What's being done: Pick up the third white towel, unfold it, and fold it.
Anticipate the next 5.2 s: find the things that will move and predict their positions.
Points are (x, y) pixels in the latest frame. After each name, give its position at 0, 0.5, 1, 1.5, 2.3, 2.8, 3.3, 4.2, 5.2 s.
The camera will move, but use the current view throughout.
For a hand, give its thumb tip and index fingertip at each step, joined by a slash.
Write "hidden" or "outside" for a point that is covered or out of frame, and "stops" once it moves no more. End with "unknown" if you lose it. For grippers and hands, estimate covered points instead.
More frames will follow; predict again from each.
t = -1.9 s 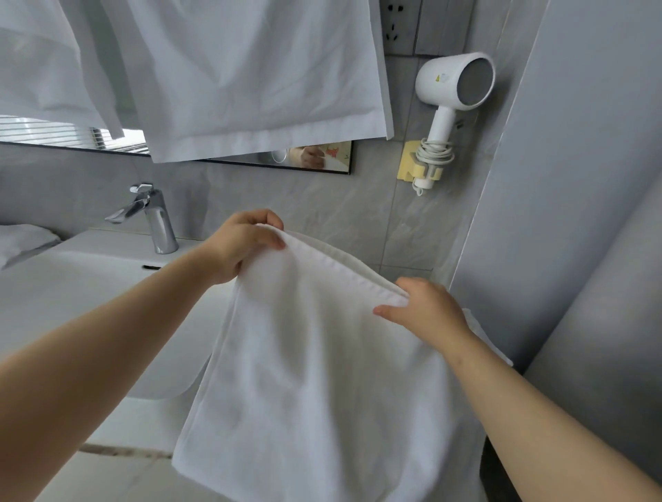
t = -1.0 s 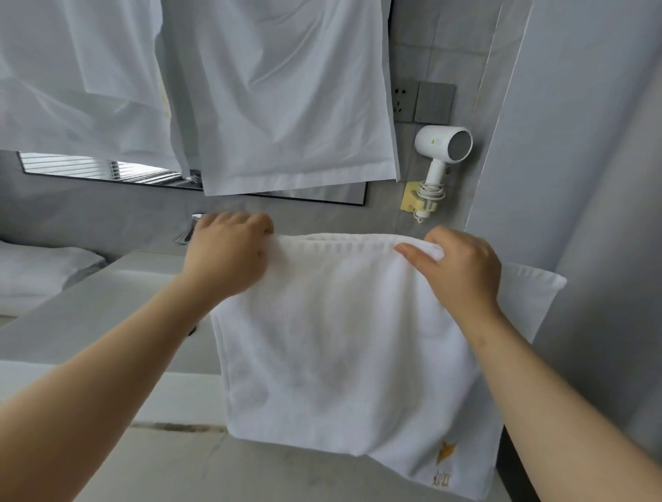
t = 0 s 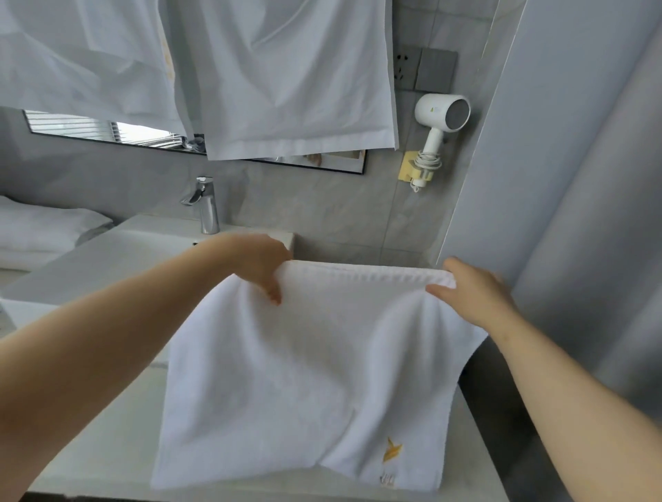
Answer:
white towel with gold hotel logo: (316, 373) (354, 375) (344, 399) (354, 399) (343, 394) (342, 397) (349, 393) (346, 404) (366, 414)
left hand: (284, 303)/(283, 276) (324, 288)/(307, 291) (314, 285)/(312, 277) (342, 360)/(342, 331) (357, 426)/(346, 402) outside/(349, 434) (318, 474)/(313, 439) (196, 428)/(181, 444) (240, 433)/(229, 437)
right hand: (426, 279)/(451, 283) (463, 288)/(463, 288) (445, 308)/(450, 304) (411, 374)/(401, 356) (440, 475)/(466, 493) (455, 450)/(458, 463) (479, 463)/(485, 474) (490, 475)/(500, 501) (515, 473)/(520, 489)

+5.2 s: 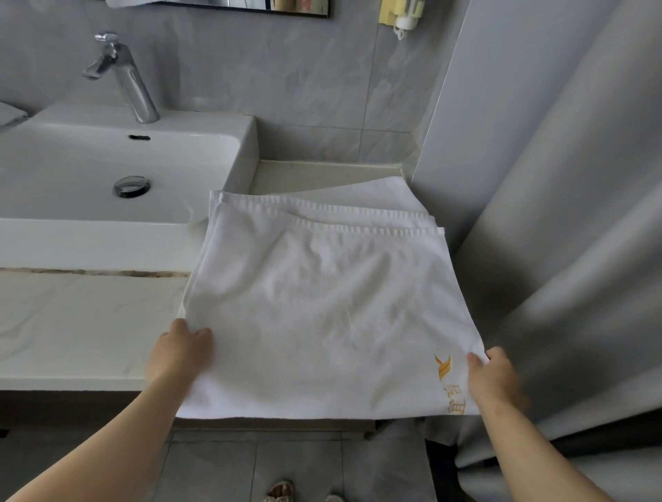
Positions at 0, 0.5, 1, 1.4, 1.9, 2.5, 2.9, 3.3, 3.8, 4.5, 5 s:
white towel with gold hotel logo: (329, 308) (330, 309) (334, 308) (336, 305) (335, 285) (334, 293) (332, 298) (331, 296) (338, 299) (334, 296) (329, 299)
left hand: (199, 332)/(190, 336) (218, 290)/(192, 282) (234, 224)/(210, 225) (239, 203)/(227, 199) (217, 181)/(205, 181) (224, 192)/(228, 181) (351, 282)/(346, 255) (352, 310)/(339, 283) (335, 376)/(326, 326) (313, 385)/(326, 334) (332, 373)/(324, 340)
right hand: (477, 351)/(480, 364) (453, 324)/(461, 319) (423, 265)/(430, 255) (420, 243)/(430, 235) (440, 216)/(447, 201) (416, 247)/(433, 235) (428, 281)/(452, 281) (434, 317)/(444, 295) (406, 382)/(407, 339) (477, 373)/(492, 342) (463, 315)/(462, 307)

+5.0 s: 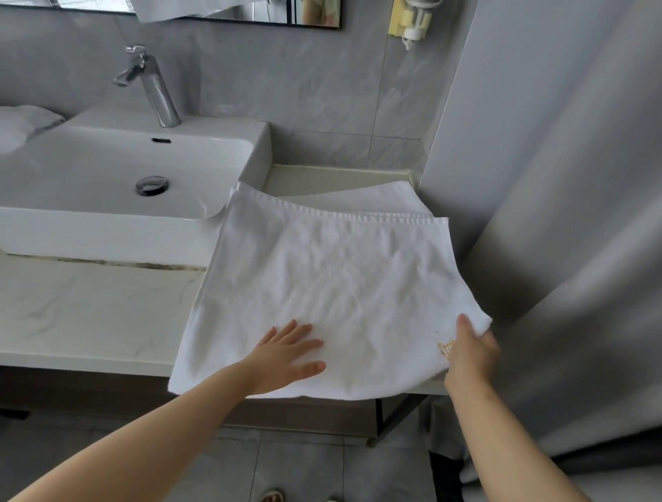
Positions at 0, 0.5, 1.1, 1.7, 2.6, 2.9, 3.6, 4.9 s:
white towel with gold hotel logo: (329, 295) (274, 293) (263, 288) (256, 303) (285, 286) (330, 293) (322, 327) (292, 326)
left hand: (325, 364)/(324, 336) (247, 254)/(288, 272) (231, 311)/(232, 307) (190, 309)/(187, 310) (221, 287)/(217, 288) (273, 262)/(274, 253) (237, 298)/(228, 299) (195, 282)/(192, 285)
right hand: (461, 316)/(461, 309) (284, 286)/(276, 272) (204, 335)/(206, 322) (285, 336)/(304, 309) (315, 325)/(319, 293) (352, 325)/(367, 307) (376, 334)/(386, 336) (383, 303)/(403, 296)

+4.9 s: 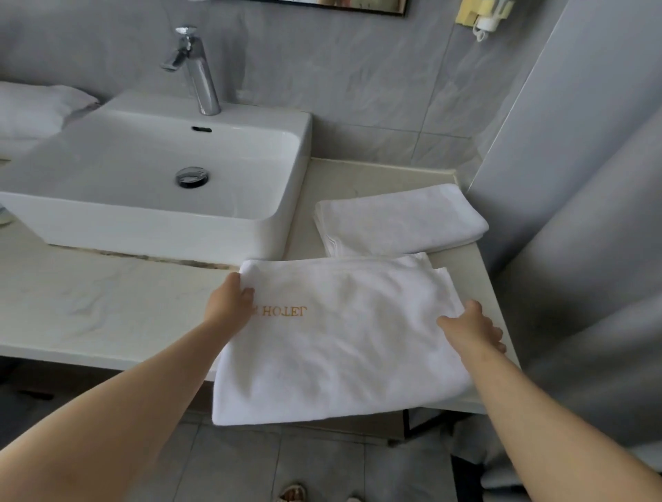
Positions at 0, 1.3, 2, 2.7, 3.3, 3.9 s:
white towel with gold hotel logo: (346, 336) (343, 337) (345, 331) (342, 328) (351, 325) (360, 328)
left hand: (246, 285)/(241, 287) (244, 272)/(244, 291) (244, 262)/(240, 276) (234, 264)/(233, 273) (253, 303)/(241, 320) (262, 299)/(251, 316)
right hand: (444, 318)/(463, 310) (417, 291)/(427, 283) (433, 269)/(436, 278) (433, 261)/(437, 265) (350, 310)/(363, 281) (401, 332)/(421, 302)

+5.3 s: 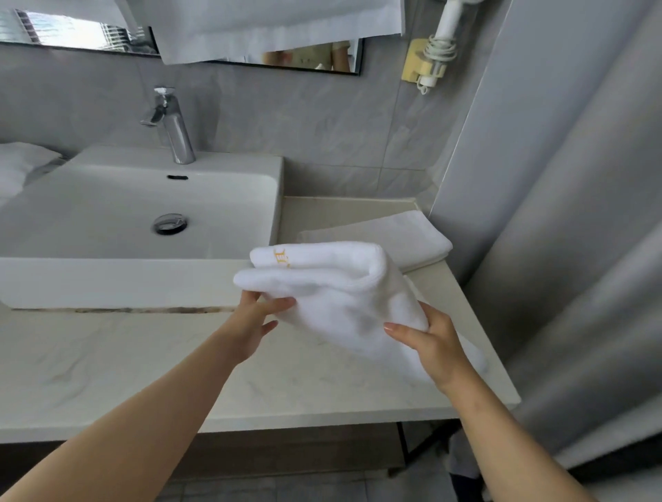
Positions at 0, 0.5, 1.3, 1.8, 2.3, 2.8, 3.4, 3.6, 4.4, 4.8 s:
white towel with gold hotel logo: (352, 305) (391, 325) (382, 304) (418, 291) (434, 324) (399, 306) (378, 293) (384, 290) (395, 330) (393, 320)
left hand: (298, 298)/(281, 272) (306, 325)/(297, 263) (367, 290)/(347, 255) (363, 314)/(351, 281) (378, 334)/(363, 339) (349, 286)/(337, 283) (330, 303)/(327, 286) (333, 295)/(329, 279) (354, 303)/(344, 290) (339, 260)/(342, 265)
right hand: (383, 326)/(379, 311) (374, 331)/(368, 301) (407, 316)/(397, 299) (475, 321)/(443, 292) (492, 336)/(463, 319) (435, 330)/(425, 324) (421, 323)/(426, 314) (430, 316)/(438, 297) (455, 316)/(453, 293) (452, 282)/(454, 278)

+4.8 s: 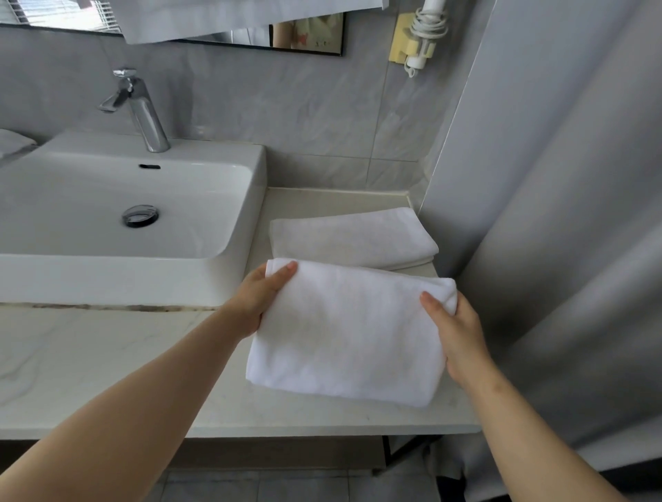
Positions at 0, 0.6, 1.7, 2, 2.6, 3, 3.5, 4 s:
white towel with gold hotel logo: (352, 331) (334, 328) (327, 342) (329, 360) (345, 349) (357, 339) (315, 357) (278, 358)
left hand: (297, 263)/(302, 269) (292, 249)/(265, 249) (248, 304)/(256, 254) (242, 337)/(240, 328) (248, 316)/(228, 288) (267, 319)/(287, 293) (306, 280)/(328, 297) (282, 334)/(280, 327)
right hand: (419, 292)/(422, 287) (392, 265)/(374, 261) (399, 353)/(402, 370) (405, 356)/(433, 340) (431, 341)/(447, 342) (434, 312)/(440, 299) (344, 312)/(351, 296) (294, 325)/(286, 334)

